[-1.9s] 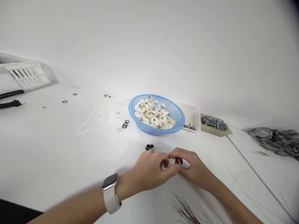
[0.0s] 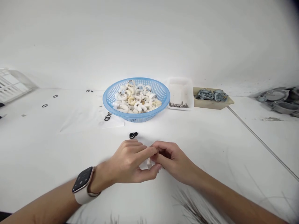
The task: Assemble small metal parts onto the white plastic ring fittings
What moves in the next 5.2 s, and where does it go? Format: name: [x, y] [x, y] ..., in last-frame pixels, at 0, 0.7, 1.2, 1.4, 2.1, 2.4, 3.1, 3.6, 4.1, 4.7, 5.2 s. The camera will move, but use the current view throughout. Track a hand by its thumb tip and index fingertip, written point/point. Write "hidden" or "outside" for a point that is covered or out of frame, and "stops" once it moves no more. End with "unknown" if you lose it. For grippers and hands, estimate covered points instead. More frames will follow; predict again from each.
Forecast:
left hand: [156, 164]/[158, 155] [158, 170]/[157, 155] [158, 170]/[157, 155] [158, 169]/[156, 156] [159, 171]/[159, 155] stops

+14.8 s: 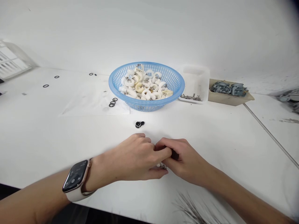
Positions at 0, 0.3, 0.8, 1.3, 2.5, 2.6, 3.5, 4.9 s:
left hand: [164, 167]/[160, 157] [164, 168]/[160, 157] [164, 167]/[160, 157] [164, 166]/[161, 156] [162, 164]/[160, 157] [162, 164]/[160, 157] [160, 162]/[159, 157] [162, 165]/[157, 159]

